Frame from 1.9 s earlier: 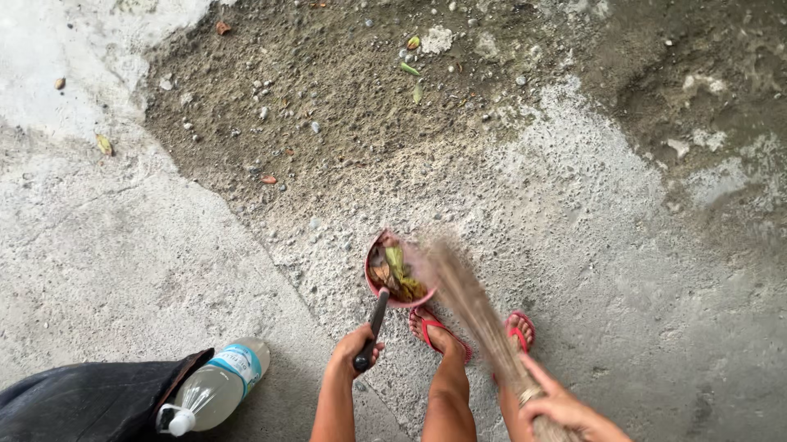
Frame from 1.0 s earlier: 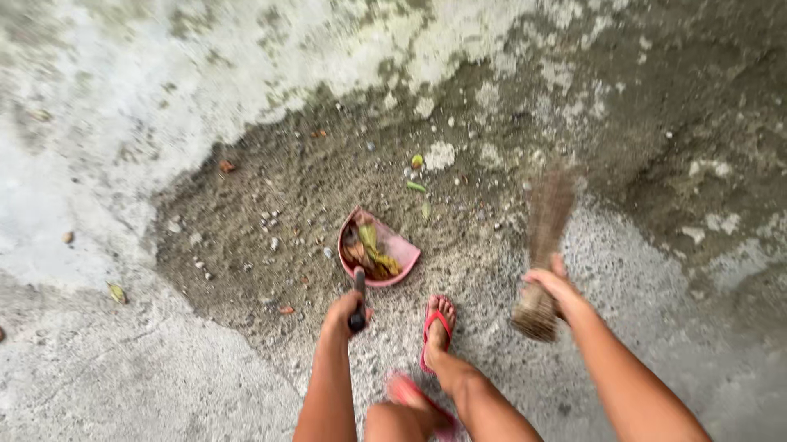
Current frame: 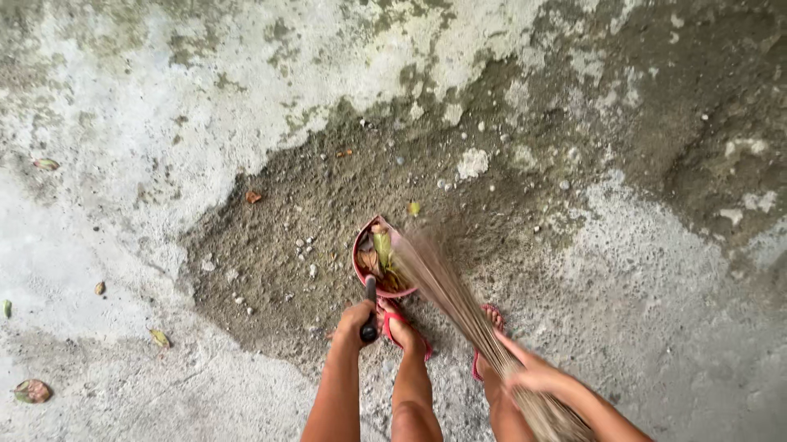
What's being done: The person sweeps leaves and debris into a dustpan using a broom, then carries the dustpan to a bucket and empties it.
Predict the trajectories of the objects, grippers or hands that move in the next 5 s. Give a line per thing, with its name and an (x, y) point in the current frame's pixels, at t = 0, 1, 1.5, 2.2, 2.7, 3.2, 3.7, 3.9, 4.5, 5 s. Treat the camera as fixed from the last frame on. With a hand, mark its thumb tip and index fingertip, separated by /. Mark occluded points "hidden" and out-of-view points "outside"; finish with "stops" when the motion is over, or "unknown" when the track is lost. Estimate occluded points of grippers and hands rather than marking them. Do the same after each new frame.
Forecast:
brown stick broom: (480, 331) (460, 355) (472, 402) outside outside (247, 432) outside outside (232, 428) (237, 352)
red dustpan with long black handle: (380, 263) (340, 275) (276, 342) (241, 371) (206, 369) (186, 353) (184, 352) (177, 354) (175, 327) (182, 285)
left hand: (375, 307)/(378, 310) (302, 343)/(304, 325) (235, 405)/(239, 395) (206, 416)/(206, 423) (180, 413)/(181, 417) (154, 399)/(157, 400) (149, 409)/(154, 408) (137, 417)/(149, 409) (126, 388)/(142, 375) (145, 346)/(160, 332)
right hand: (510, 387)/(497, 327) (486, 438)/(492, 376) (458, 441)/(491, 397) outside outside outside/(273, 425) outside/(262, 433) outside outside/(259, 425) (229, 396)/(262, 359)

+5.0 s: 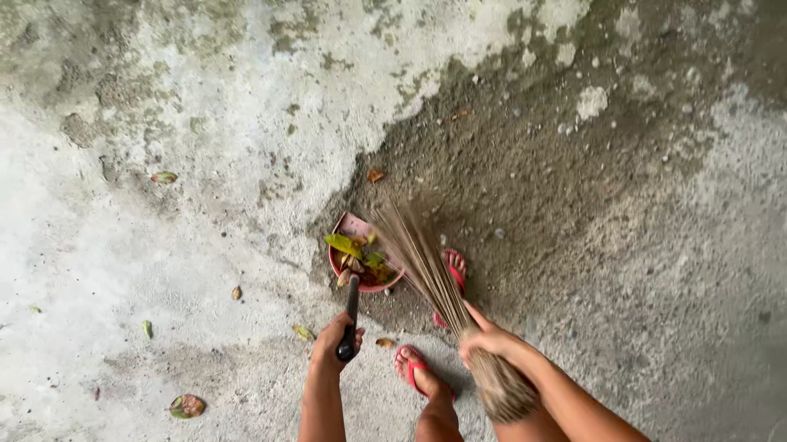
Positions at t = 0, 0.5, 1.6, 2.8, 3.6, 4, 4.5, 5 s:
brown stick broom: (453, 307) (491, 216) (482, 192) outside outside outside outside outside
red dustpan with long black handle: (363, 258) (363, 221) (354, 223) outside outside outside outside outside
left hand: (348, 321)/(351, 308) (352, 292)/(349, 278) (348, 294)/(348, 288) (349, 102)/(345, 102) outside outside outside outside
right hand: (471, 347)/(473, 312) (478, 258)/(481, 247) (506, 240)/(490, 181) (533, 55)/outside outside outside outside outside

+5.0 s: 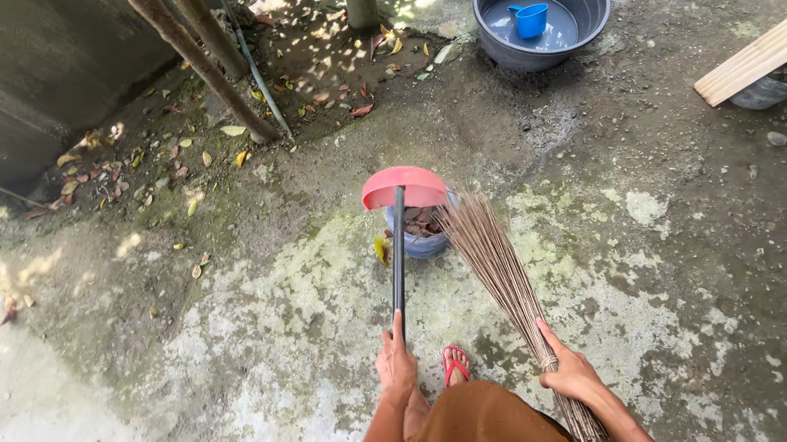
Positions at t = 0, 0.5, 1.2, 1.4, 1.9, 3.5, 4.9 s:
brown stick broom: (523, 313) (483, 283) (387, 244) (380, 250) (375, 228) outside outside
red dustpan with long black handle: (403, 189) (323, 260) (342, 299) (347, 295) (344, 299) outside outside
left hand: (402, 352)/(391, 311) (380, 355)/(351, 342) (356, 327)/(358, 329) (360, 318)/(361, 319) (362, 344)/(361, 345) outside outside
right hand: (549, 383)/(542, 319) (532, 365)/(514, 298) (399, 261)/(397, 233) (384, 276)/(384, 252) (401, 239)/(372, 221) outside outside

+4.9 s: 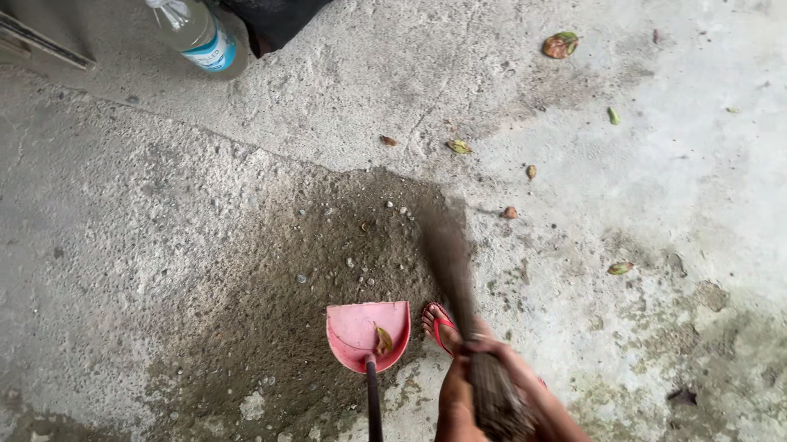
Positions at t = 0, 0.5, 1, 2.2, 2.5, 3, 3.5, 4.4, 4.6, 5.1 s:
brown stick broom: (470, 325) (480, 286) (464, 170) (485, 104) (407, 121) (529, 136) (461, 78) (676, 88) (683, 24) outside
red dustpan with long black handle: (369, 338) (379, 299) (390, 261) (541, 84) (537, 93) (581, 110) (623, 74) (703, 45) (725, 42) outside
right hand: (474, 345)/(458, 340) (475, 296)/(459, 300) (495, 209)/(492, 189) (563, 156)/(581, 154) (563, 165)/(563, 170) (680, 158)/(678, 155) (734, 124)/(736, 121) outside outside outside

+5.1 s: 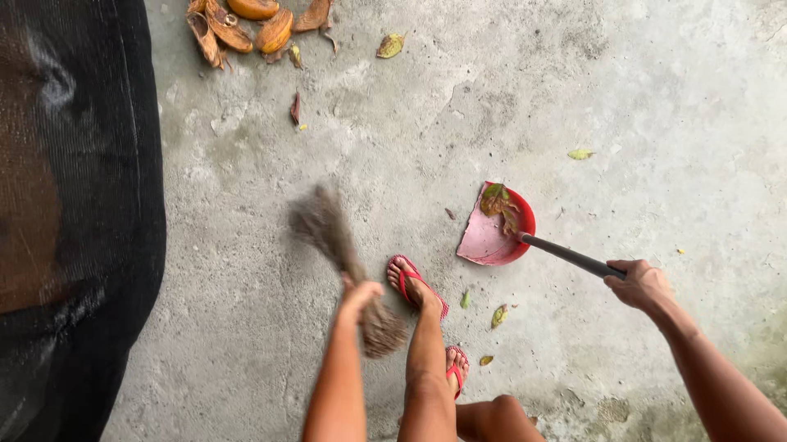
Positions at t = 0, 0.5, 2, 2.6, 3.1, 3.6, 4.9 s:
brown stick broom: (350, 270) (362, 266) (299, 125) (258, 77) (284, 33) (358, 65) (486, 105)
red dustpan with long black handle: (499, 226) (481, 195) (376, 64) (366, 46) (387, 39) (437, 16) (547, 39)
left hand: (378, 284)/(341, 268) (385, 308)/(354, 270) (323, 139)/(292, 140) (291, 82)/(272, 96) (291, 59)/(272, 44) (348, 83)/(343, 78) (487, 138)/(462, 128)
right hand: (608, 277)/(610, 264) (581, 245)/(582, 236) (468, 90)/(467, 85) (457, 76)/(461, 74) (495, 79)/(502, 76) (523, 53)/(528, 54) (637, 93)/(633, 91)

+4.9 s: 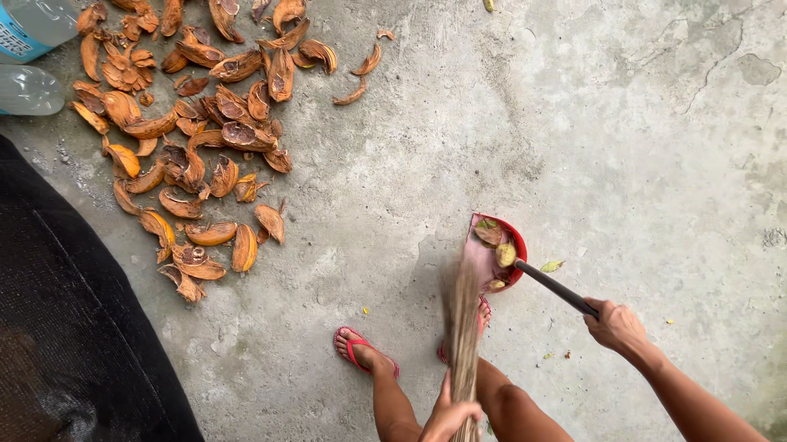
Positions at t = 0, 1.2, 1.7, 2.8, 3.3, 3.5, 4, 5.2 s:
brown stick broom: (464, 350) (409, 255) (393, 159) outside outside outside outside outside
red dustpan with long black handle: (496, 254) (487, 183) (433, 100) outside outside outside outside outside
left hand: (476, 411)/(449, 369) (435, 278)/(390, 257) (418, 161)/(394, 160) outside outside outside outside outside
right hand: (590, 316)/(586, 301) (614, 245)/(611, 230) (527, 124)/(523, 113) outside outside outside outside outside

